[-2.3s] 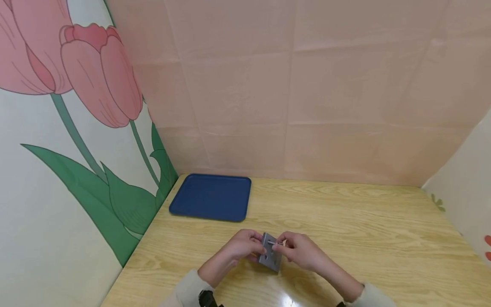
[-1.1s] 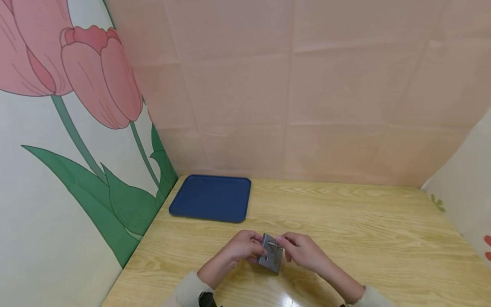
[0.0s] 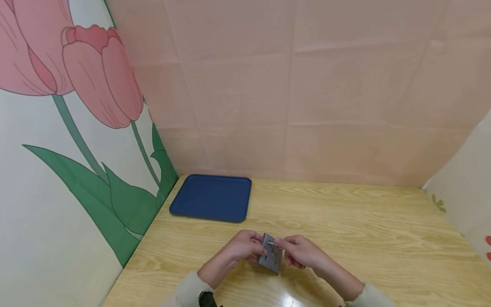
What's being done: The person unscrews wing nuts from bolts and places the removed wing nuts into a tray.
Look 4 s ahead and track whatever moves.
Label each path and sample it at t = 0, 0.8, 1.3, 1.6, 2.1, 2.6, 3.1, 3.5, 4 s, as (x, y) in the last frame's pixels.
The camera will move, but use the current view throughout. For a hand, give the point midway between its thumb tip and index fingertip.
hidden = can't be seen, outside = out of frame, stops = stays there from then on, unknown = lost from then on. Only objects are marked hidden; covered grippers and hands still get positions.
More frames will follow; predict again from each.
right hand: (285, 247) (286, 247) (289, 234) (290, 239) (289, 246) (287, 248) (287, 248) (286, 248) (287, 241)

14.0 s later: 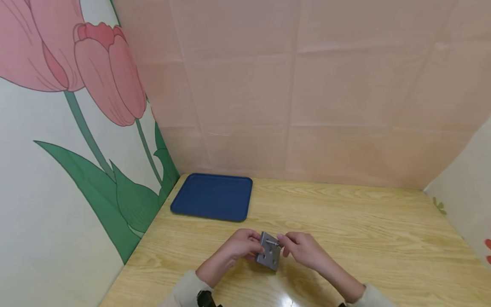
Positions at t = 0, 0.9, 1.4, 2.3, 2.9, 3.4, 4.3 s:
gray metal plate with bolt: (269, 252) (268, 251) (268, 252) (269, 251) (270, 248) (274, 242) (273, 240)
silver wing nut: (278, 244) (277, 244) (277, 243) (279, 244) (280, 239) (283, 234) (283, 233)
left hand: (273, 248) (274, 248) (273, 248) (274, 246) (275, 244) (278, 238) (278, 236)

